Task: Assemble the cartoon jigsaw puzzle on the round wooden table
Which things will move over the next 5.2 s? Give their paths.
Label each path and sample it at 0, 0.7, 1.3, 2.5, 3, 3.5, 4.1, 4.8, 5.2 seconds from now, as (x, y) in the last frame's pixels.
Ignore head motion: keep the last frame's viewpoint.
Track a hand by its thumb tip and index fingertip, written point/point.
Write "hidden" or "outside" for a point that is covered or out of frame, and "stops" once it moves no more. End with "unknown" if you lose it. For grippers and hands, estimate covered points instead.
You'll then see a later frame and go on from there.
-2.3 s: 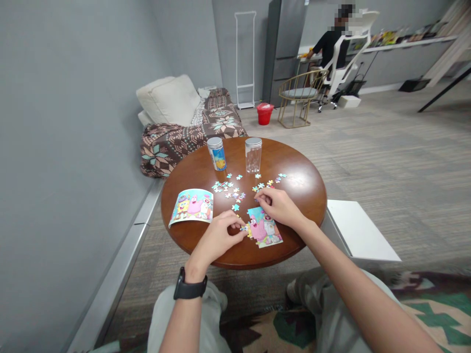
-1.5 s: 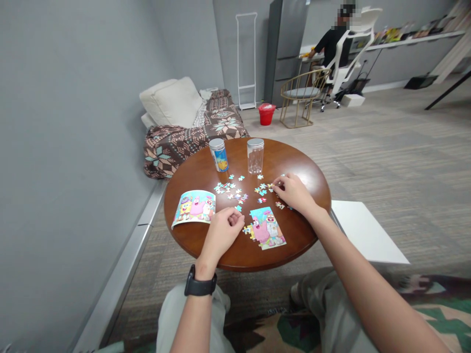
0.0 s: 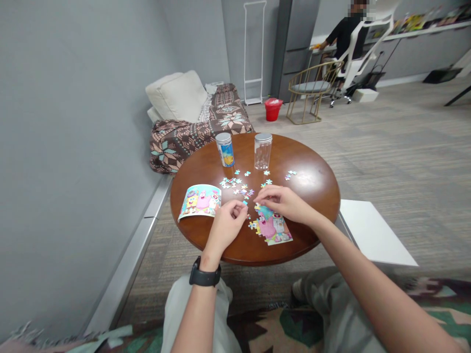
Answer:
yellow puzzle piece: (257, 206) (256, 209) (249, 213) (249, 215) (248, 216) (245, 216) (248, 212) (249, 219) (251, 226)
left hand: (246, 209)/(247, 213) (248, 209)/(249, 211) (249, 207)/(239, 205) (250, 216)/(243, 214) (250, 210)/(241, 209) (250, 208)/(243, 210) (247, 211)/(243, 209) (253, 218)/(244, 216) (247, 227)/(251, 228)
right hand: (259, 202)/(255, 204) (257, 208)/(254, 202) (250, 215)/(251, 207) (247, 213)/(250, 206) (249, 219)/(249, 210) (246, 224)/(252, 213) (248, 218)/(251, 206) (247, 215)/(250, 212) (249, 209)/(252, 210)

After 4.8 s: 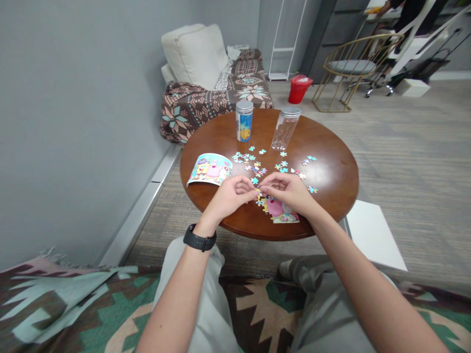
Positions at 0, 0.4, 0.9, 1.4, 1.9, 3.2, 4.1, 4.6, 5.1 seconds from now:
yellow cartoon puzzle piece: (257, 190) (255, 190) (255, 190) (255, 190) (257, 192) (263, 203) stops
left hand: (264, 194)/(253, 191) (255, 202)/(259, 204) (255, 200)/(255, 203) (254, 203)/(254, 200) (254, 192)/(256, 192) (264, 206)/(264, 209) (261, 215)/(262, 216) stops
right hand: (259, 190)/(260, 189) (262, 184)/(263, 187) (260, 187)/(260, 190) (260, 187)/(260, 190) (289, 161)/(291, 166) (274, 172)/(276, 177) (269, 185)/(268, 188) (266, 191)/(265, 194) (266, 191)/(265, 194)

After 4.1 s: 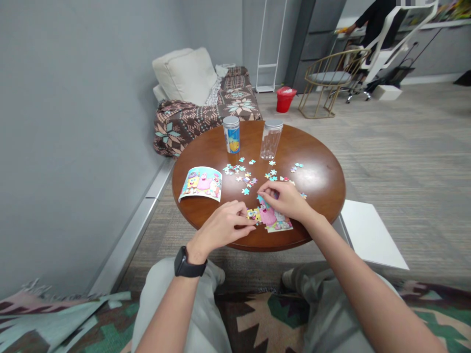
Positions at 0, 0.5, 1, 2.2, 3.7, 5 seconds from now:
left hand: (254, 226)/(256, 227) (253, 226)/(257, 226) (254, 224)/(256, 224) (255, 221)/(255, 218) (243, 194)/(245, 194) (243, 195)/(246, 194)
right hand: (260, 194)/(260, 198) (258, 201)/(257, 204) (258, 201)/(257, 204) (298, 175)/(291, 172) (315, 179)/(302, 174) (292, 186)/(287, 184)

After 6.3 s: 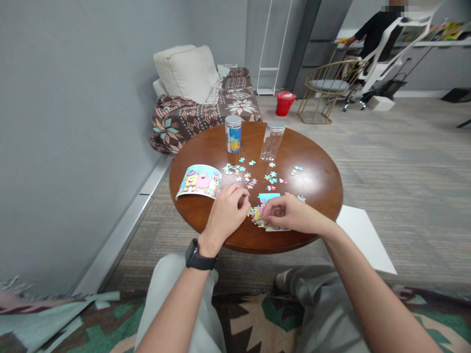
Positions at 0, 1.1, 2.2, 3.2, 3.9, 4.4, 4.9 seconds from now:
pale multicolored puzzle piece: (261, 219) (260, 224) (253, 228) (241, 202) stops
left hand: (243, 198)/(248, 201) (256, 227)/(256, 229) (251, 226)/(254, 230) (239, 201)/(240, 203) (234, 198)/(237, 204) stops
right hand: (264, 222)/(264, 224) (263, 218)/(261, 223) (303, 177)/(301, 180) (298, 171)/(294, 168) (245, 172)/(243, 173) (235, 174)/(237, 173) (239, 174)/(235, 173)

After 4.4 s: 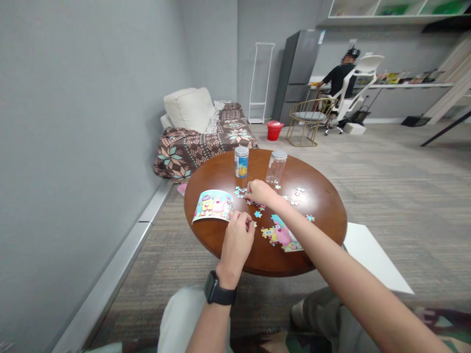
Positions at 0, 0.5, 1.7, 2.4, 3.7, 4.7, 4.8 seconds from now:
multicolored puzzle piece: (246, 191) (247, 190) (280, 242) (281, 245) (279, 240) (276, 234) (279, 235)
left hand: (250, 222)/(253, 226) (250, 222)/(253, 225) (260, 228)/(263, 233) (280, 252)/(278, 252) (279, 246)/(278, 249) (274, 233)/(277, 234) (277, 234)/(280, 236)
right hand: (246, 196)/(248, 196) (252, 196)/(247, 195) (285, 236)/(281, 240) (293, 234)/(284, 239) (290, 234)/(283, 240) (290, 229)/(280, 229) (288, 230)/(277, 228)

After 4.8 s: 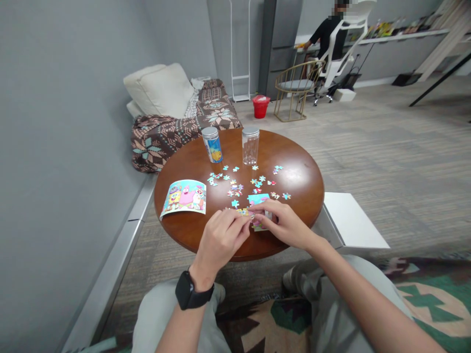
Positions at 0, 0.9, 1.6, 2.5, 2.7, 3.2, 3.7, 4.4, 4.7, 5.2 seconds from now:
small colorful puzzle piece: (275, 195) (275, 195) (271, 190) (249, 223) (247, 223) (250, 221) stops
left hand: (244, 221)/(248, 222) (223, 213)/(232, 209) (231, 226)/(245, 227) (231, 227)/(245, 228) (233, 227)/(245, 228) (246, 236)/(254, 234) (249, 240)/(255, 235) (248, 238)/(256, 230) stops
right hand: (256, 215)/(247, 214) (288, 182)/(283, 180) (279, 191)/(273, 188) (251, 222)/(250, 223) (248, 222)/(250, 224) (255, 212)/(251, 214) stops

